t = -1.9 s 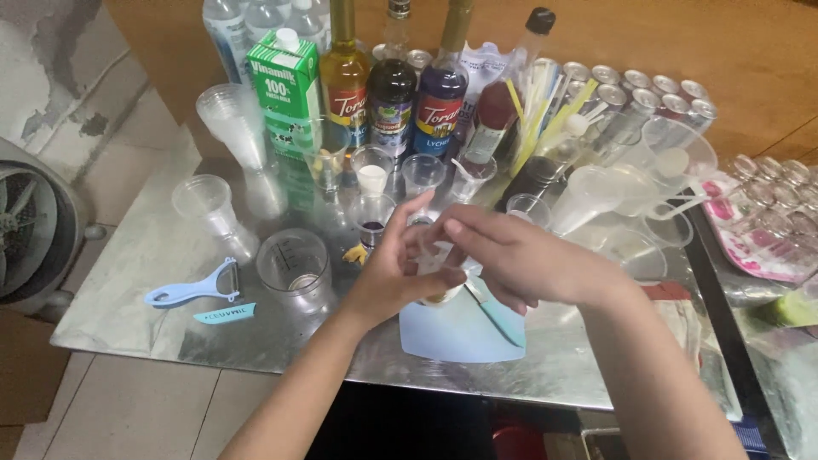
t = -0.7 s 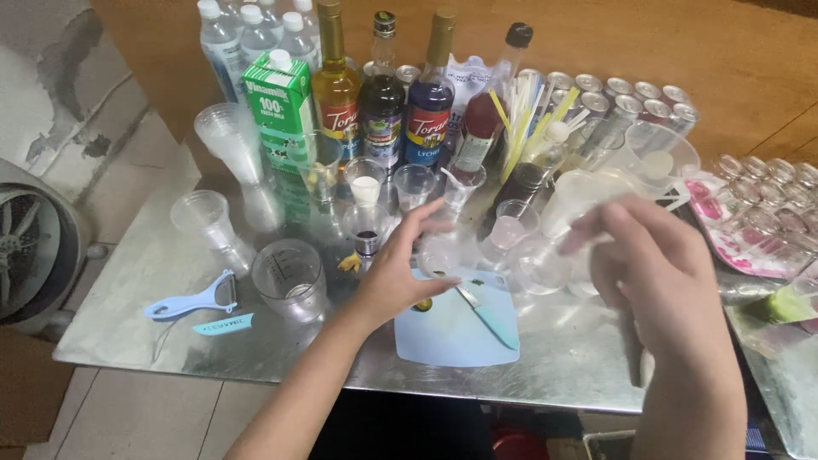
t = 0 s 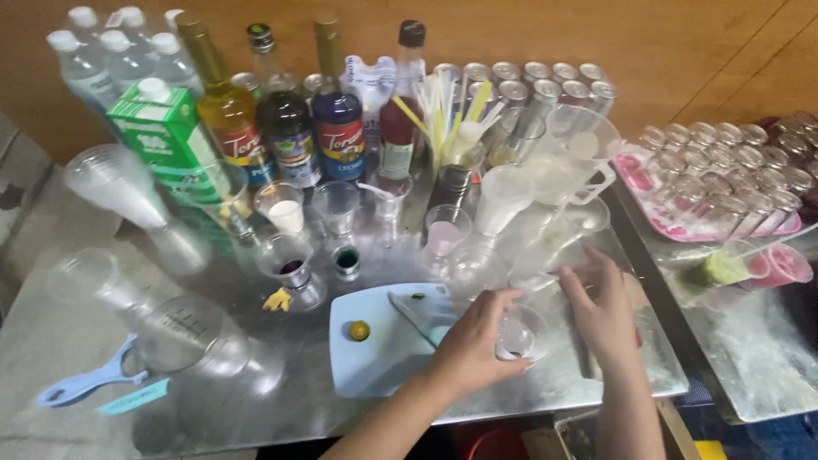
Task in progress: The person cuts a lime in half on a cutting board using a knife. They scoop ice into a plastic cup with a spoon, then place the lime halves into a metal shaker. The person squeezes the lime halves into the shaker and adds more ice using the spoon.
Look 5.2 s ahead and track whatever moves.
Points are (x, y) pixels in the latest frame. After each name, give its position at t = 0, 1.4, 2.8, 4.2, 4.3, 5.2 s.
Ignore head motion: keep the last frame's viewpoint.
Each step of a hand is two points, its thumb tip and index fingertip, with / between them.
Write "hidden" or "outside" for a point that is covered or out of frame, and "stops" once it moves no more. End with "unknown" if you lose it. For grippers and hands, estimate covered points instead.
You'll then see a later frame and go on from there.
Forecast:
large clear plastic ice cup: (547, 259) (516, 322) (425, 320) (438, 303) (438, 303) (433, 318)
long metal spoon: hidden (530, 327) (435, 362) (572, 345) (583, 348) (557, 342)
left hand: (528, 365)/(523, 296) (524, 339)/(514, 270) (438, 320)/(409, 275) (444, 328)/(428, 266) (443, 326)/(429, 265) (442, 341)/(433, 278)
right hand: (564, 269)/(586, 246) (593, 387)/(565, 350) (511, 429)/(475, 406) (661, 379)/(629, 376) (661, 381)/(624, 367) (599, 368)/(582, 372)

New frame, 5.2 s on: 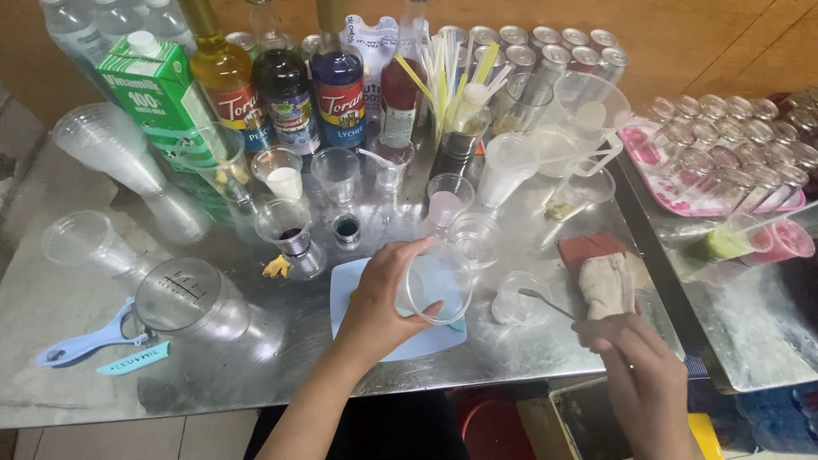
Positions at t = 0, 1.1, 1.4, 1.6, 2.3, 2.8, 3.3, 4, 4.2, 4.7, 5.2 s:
small clear plastic cup with lime slice: (518, 299) (518, 299) (518, 299) (518, 299) (518, 299) (518, 299) (518, 299) (518, 299) (518, 299) (518, 299) (490, 297)
large clear plastic ice cup: (433, 285) (426, 314) (424, 312) (422, 308) (438, 267) (466, 269) (544, 234) (565, 223) stops
long metal spoon: (557, 309) (443, 301) (439, 311) (435, 316) (474, 308) (568, 300) (614, 311) (659, 312) (617, 237) (589, 227) (495, 192)
left hand: (442, 306)/(435, 243) (439, 318)/(430, 269) (438, 314)/(427, 270) (432, 312)/(421, 264) (438, 304)/(432, 228) (462, 309)/(458, 237) (560, 280)/(523, 196) (560, 257)/(558, 201) (545, 261)/(548, 198) (548, 339)/(532, 263) (500, 327)/(491, 253)
right hand: (599, 334)/(582, 338) (494, 331)/(464, 318) (494, 332)/(462, 325) (502, 342)/(464, 334) (554, 320)/(504, 322) (640, 317)/(617, 319) (722, 363)/(669, 344) (741, 337)/(678, 323) (692, 261)/(648, 255) (628, 217)/(599, 227) (527, 192)/(506, 198)

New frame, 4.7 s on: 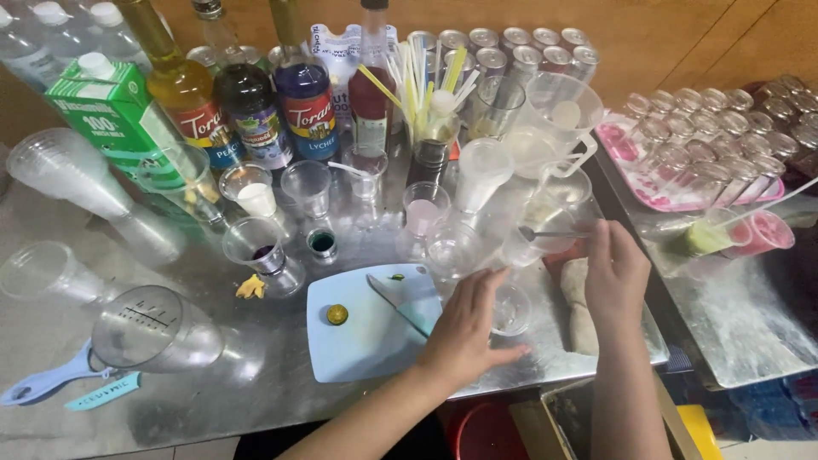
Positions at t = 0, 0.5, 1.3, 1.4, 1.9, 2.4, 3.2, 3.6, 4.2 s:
small clear plastic cup with lime slice: (505, 310) (466, 309) (283, 258) (282, 261) (259, 253) (263, 253) (291, 247) stops
long metal spoon: (562, 234) (466, 205) (428, 215) stops
knife with light blue handle: (403, 312) (403, 312) (403, 312) (403, 312) (401, 306) (380, 195) (254, 229) (243, 238) (297, 201)
left hand: (529, 349)/(508, 272) (478, 339)/(464, 264) (303, 276)/(274, 171) (299, 278)/(269, 174) (271, 265)/(233, 176) (270, 266)/(248, 178) (306, 269)/(282, 177) (306, 268)/(284, 176) (303, 273)/(285, 171)
right hand: (603, 221)/(576, 231) (498, 200)/(480, 207) (249, 227)/(281, 264) (280, 204)/(289, 252) (422, 341)/(428, 326) (440, 181)/(442, 186) (299, 135)/(291, 168) (286, 151)/(290, 176) (343, 87)/(328, 135)

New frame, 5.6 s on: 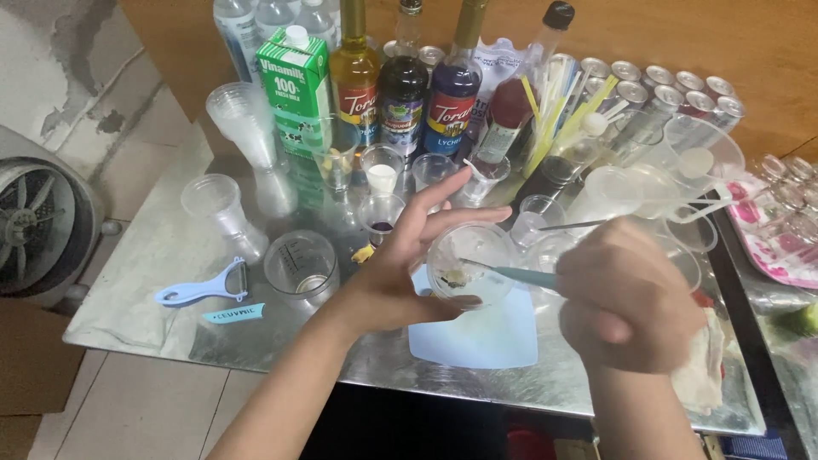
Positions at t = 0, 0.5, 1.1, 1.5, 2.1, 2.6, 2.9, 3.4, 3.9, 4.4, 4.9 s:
small clear plastic cup with lime slice: (470, 266) (475, 265) (461, 214) (448, 193) (332, 162) (296, 200) stops
knife with light blue handle: (511, 272) (518, 262) (627, 219) (557, 351) (592, 358) (580, 357) (570, 348) (549, 331) (524, 315) stops
clear shaker with measuring marks: (302, 268) (302, 268) (302, 268) (302, 268) (302, 268) (302, 268) (302, 268) (302, 268) (302, 268) (322, 283) (393, 301)
cut green lime: (436, 300) (436, 300) (436, 300) (436, 300) (436, 300) (436, 300) (436, 300) (436, 300) (436, 300) (436, 300) (469, 298)
left hand: (483, 304)/(469, 176) (486, 305)/(475, 178) (483, 238)/(448, 120) (472, 201)/(430, 110) (344, 169)/(317, 93) (307, 212)/(297, 167) (293, 222)/(299, 174) (292, 219)/(310, 169) (317, 307)/(229, 207) (360, 316)/(314, 251) (410, 337)/(384, 264)
right hand: (608, 325)/(563, 283) (606, 308)/(568, 283) outside/(744, 213) (592, 307)/(570, 309) (584, 353)/(575, 348) (575, 351)/(565, 356) (564, 354)/(558, 362) (525, 352)/(538, 360) (501, 341)/(504, 313) (424, 324)/(446, 290) (458, 309)/(464, 281)

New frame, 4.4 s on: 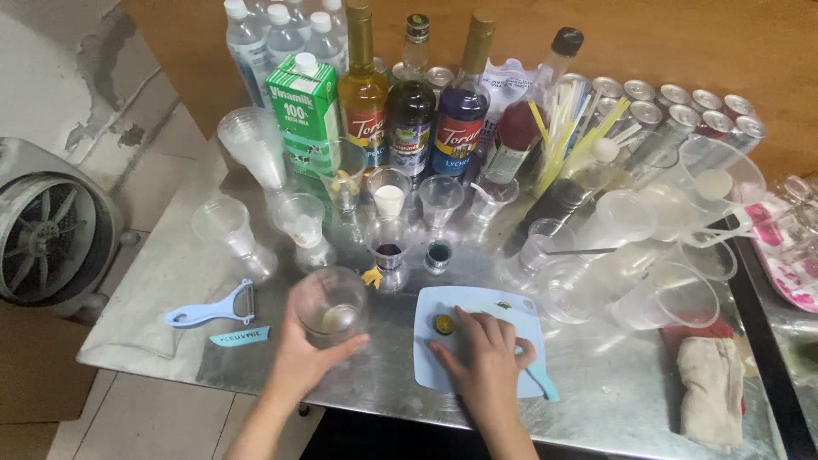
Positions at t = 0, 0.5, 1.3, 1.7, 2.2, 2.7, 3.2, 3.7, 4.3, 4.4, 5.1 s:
clear shaker with measuring marks: (330, 307) (400, 326) (386, 318) (374, 320) stops
cut green lime: (444, 323) (477, 325) (403, 310) (385, 290) (377, 289) (375, 284) (371, 279) (383, 278) stops
left hand: (367, 341)/(323, 274) (418, 363)/(392, 289) (418, 340)/(375, 285) (384, 349)/(325, 271) (363, 301)/(363, 291) (366, 295)/(369, 293) (364, 283)/(360, 296) (370, 288)/(371, 283) (377, 281)/(373, 287) (379, 281)/(374, 287) (379, 288)/(378, 287)
right hand: (432, 348)/(454, 313) (466, 336)/(473, 307) (397, 325)/(389, 286) (388, 312)/(382, 286) (386, 304)/(384, 282) (383, 297)/(383, 283) (373, 292)/(377, 277) (386, 294)/(387, 278) (392, 293)/(389, 283) stops

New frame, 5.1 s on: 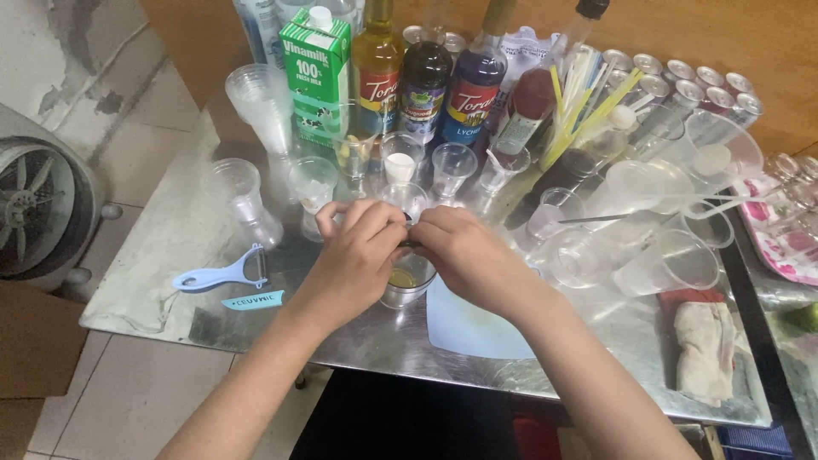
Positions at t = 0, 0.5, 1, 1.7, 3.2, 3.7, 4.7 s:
clear shaker with measuring marks: (405, 276) (405, 276) (405, 276) (405, 276) (402, 285) (389, 279) (457, 294)
cut green lime: (409, 239) (412, 241) (402, 241) (408, 241) (501, 271) (493, 304) (497, 298)
left hand: (404, 248)/(403, 246) (406, 246)/(398, 251) (395, 242)/(395, 249) (402, 243)/(392, 246) (427, 308)/(386, 250) (412, 314)/(368, 243) (477, 330)/(439, 259)
right hand: (417, 248)/(408, 242) (419, 250)/(417, 247) (412, 245)/(412, 240) (413, 251)/(408, 242) (496, 270)/(504, 264) (504, 312)/(507, 293) (630, 349)/(644, 328)

